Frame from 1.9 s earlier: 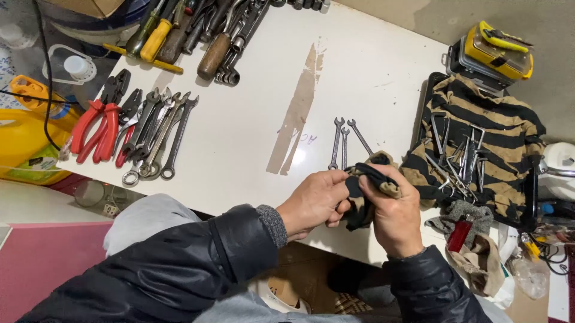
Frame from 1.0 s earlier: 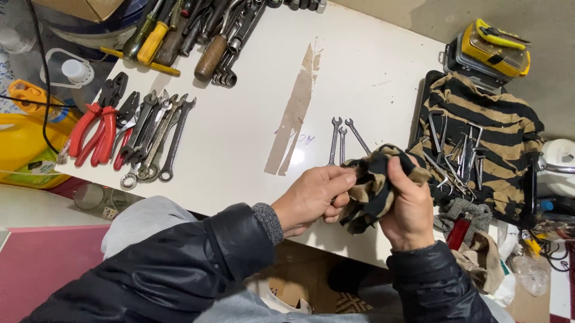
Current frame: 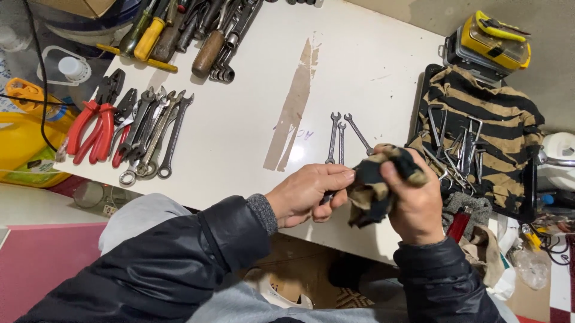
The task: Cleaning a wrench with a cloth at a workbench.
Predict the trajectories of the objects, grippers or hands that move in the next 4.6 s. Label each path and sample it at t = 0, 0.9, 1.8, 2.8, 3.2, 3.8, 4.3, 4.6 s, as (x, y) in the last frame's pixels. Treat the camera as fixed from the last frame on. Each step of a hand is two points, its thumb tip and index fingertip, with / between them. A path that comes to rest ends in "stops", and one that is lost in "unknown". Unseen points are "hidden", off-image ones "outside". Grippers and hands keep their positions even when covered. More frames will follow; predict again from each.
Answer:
black and tan striped rag: (377, 184) (374, 198) (374, 185) (361, 186) (355, 181) (346, 196) (349, 184) (351, 197)
dark steel open-end wrench: (336, 189) hidden hidden (323, 160) (330, 165) hidden hidden hidden
left hand: (350, 173)/(362, 179) (359, 187)/(360, 201) (346, 184)/(344, 190) (320, 156)/(304, 173) (322, 166)/(322, 172) (330, 175)/(328, 182) (337, 170)/(341, 181) (342, 182)/(343, 190)
right hand: (378, 161)/(380, 146) (376, 169)/(379, 176) (383, 158)/(377, 159) (396, 198)/(399, 170) (375, 197)/(380, 192) (348, 180)/(346, 166) (360, 172)/(360, 165) (356, 174)/(357, 174)

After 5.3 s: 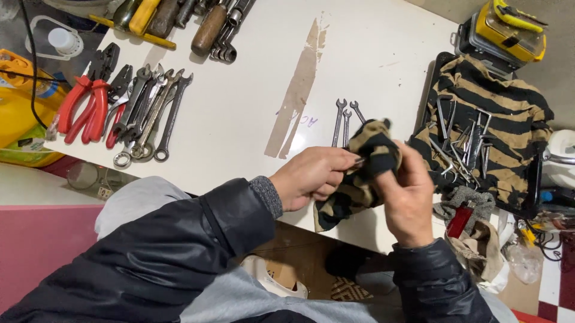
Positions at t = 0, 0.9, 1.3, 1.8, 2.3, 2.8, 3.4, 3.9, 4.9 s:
black and tan striped rag: (364, 170) (364, 175) (369, 179) (374, 181) (366, 175) (374, 176) (369, 180) (352, 205) (381, 176)
left hand: (351, 157)/(362, 161) (352, 165)/(356, 178) (353, 171)/(356, 180) (357, 166)/(362, 178) (351, 170)/(356, 178) (353, 170)/(352, 177) (353, 177)/(354, 180) (344, 178)/(341, 182) (355, 167)/(364, 188)
right hand: (376, 158)/(383, 143) (377, 157)/(372, 162) (389, 161)/(390, 155) (407, 168)/(402, 160) (373, 164)/(370, 160) (390, 158)/(388, 150) (372, 162)/(372, 158) (359, 193)/(360, 191) (387, 159)/(391, 155)

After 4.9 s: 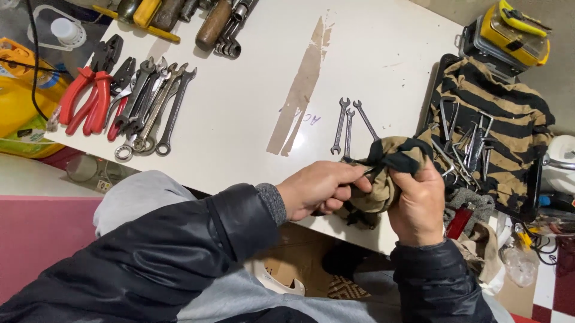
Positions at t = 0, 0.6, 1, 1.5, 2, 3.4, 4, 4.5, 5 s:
black and tan striped rag: (385, 175) (358, 170) (358, 166) (371, 163) (382, 177) (372, 176) (360, 174) (364, 182) (364, 183)
dark steel open-end wrench: (367, 172) (359, 171) (354, 169) (348, 168) (368, 167) hidden hidden hidden hidden
left hand: (358, 166)/(367, 187) (347, 141)/(356, 154) (342, 134)/(357, 167) (349, 146)/(358, 176) (356, 162)/(362, 187) (359, 167)/(358, 193) (355, 178)/(344, 191) (358, 177)/(343, 187) (356, 183)/(345, 189)
right hand: (391, 158)/(395, 155) (363, 174)/(359, 161) (363, 174)/(356, 159) (382, 159)/(382, 143) (405, 144)/(411, 134) (386, 161)/(389, 145) (376, 157)/(372, 151) (377, 166)/(370, 163) (385, 156)/(377, 157)

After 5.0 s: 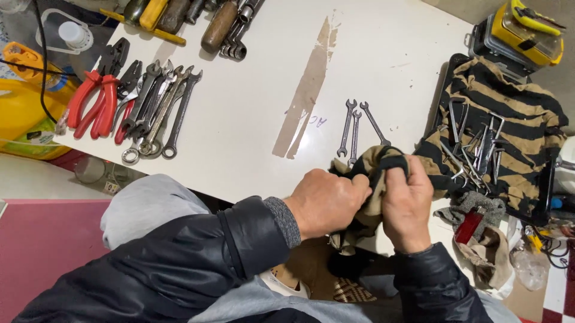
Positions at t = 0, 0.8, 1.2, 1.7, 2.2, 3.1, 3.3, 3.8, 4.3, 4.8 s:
black and tan striped rag: (373, 188) (390, 204) (381, 183) (376, 190) (364, 218) (377, 207) (383, 202) (390, 184) (405, 199) (398, 199)
dark steel open-end wrench: hidden (377, 193) hidden hidden hidden hidden hidden (366, 168) (381, 211) (413, 172)
left hand: (364, 189)/(353, 194) (369, 189)/(368, 207) (367, 174)/(367, 194) (366, 180)/(369, 196) (352, 189)/(343, 200) (368, 182)/(353, 199) (372, 195)/(366, 208) (356, 174)/(370, 186) (370, 223)/(374, 218) (384, 207)/(386, 209)
right hand: (395, 161)/(386, 162) (402, 169)/(399, 193) (387, 164)/(387, 156) (392, 165)/(388, 164) (367, 204)/(363, 208) (390, 177)/(387, 190) (407, 162)/(398, 169) (416, 167)/(393, 155) (434, 170)/(426, 171) (406, 184)/(404, 182)

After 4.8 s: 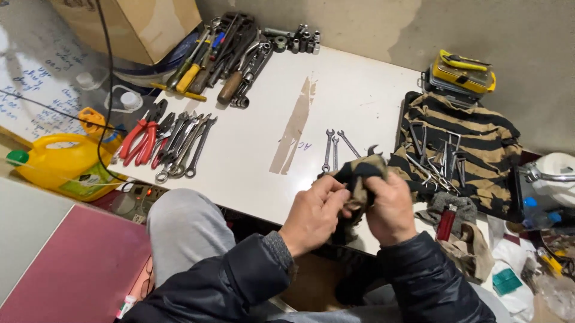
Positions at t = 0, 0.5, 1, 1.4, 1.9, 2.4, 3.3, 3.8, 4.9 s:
black and tan striped rag: (358, 187) (365, 187) (367, 189) (361, 192) (362, 193) (360, 200) (353, 199) (357, 199) (361, 194)
dark steel open-end wrench: (363, 163) (378, 162) (382, 164) (377, 167) (374, 168) (378, 172) (372, 172) (371, 175) (378, 173)
left hand: (344, 190)/(349, 195) (355, 186)/(354, 196) (357, 189)/(342, 199) (351, 187)/(352, 197) (352, 194)/(349, 200) (348, 200)/(345, 207) (342, 198)/(340, 203) (344, 196)/(345, 203) (355, 184)/(349, 198)
right hand: (361, 174)/(359, 172) (368, 182)/(367, 179) (373, 186)/(366, 175) (361, 197)/(359, 188) (358, 194)/(355, 187) (360, 187)/(357, 187) (356, 189)/(352, 192) (355, 189)/(352, 183) (362, 193)/(363, 183)

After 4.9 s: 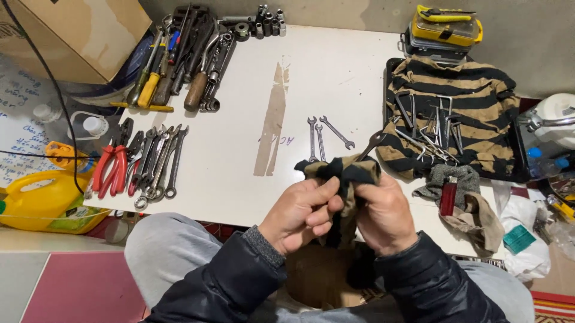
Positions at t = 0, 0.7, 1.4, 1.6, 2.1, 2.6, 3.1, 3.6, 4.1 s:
dark steel open-end wrench: (361, 159) (351, 179) (359, 161) (372, 148) (366, 153) (359, 161) (358, 164) (359, 161) hidden
left hand: (338, 176)/(335, 192) (339, 184)/(334, 201) (342, 177)/(342, 189) (342, 183)/(345, 194) (335, 192)/(332, 191) (341, 190)/(339, 193) (339, 184)/(338, 194) (333, 193)/(333, 192) (341, 197)/(335, 196)
right hand: (348, 183)/(348, 172) (366, 167)/(366, 161) (349, 187)/(348, 178) (361, 174)/(359, 157) (353, 179)/(352, 168) (348, 182)/(349, 174) (346, 188)/(344, 184) (347, 185)/(344, 177) (358, 175)/(357, 172)

